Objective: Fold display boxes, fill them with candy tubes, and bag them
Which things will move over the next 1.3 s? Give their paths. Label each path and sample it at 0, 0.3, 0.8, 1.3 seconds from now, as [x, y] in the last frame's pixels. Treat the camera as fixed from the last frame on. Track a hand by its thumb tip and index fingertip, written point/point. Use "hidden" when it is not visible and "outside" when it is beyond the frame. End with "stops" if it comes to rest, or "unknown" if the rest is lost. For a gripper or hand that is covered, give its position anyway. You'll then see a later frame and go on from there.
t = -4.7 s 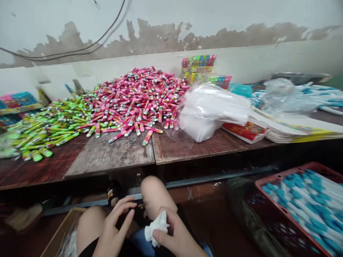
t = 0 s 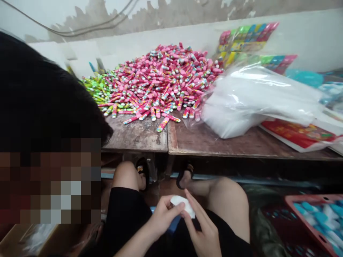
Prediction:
crumpled white tissue: [183, 206] [182, 201] [185, 191] [179, 177]
left hand: [186, 202]/[189, 207] [182, 209]/[183, 214] [182, 209]/[185, 201] [143, 180]/[138, 177]
right hand: [186, 212]/[186, 195] [187, 202]/[182, 196] [184, 191]/[181, 187] [177, 174]/[175, 173]

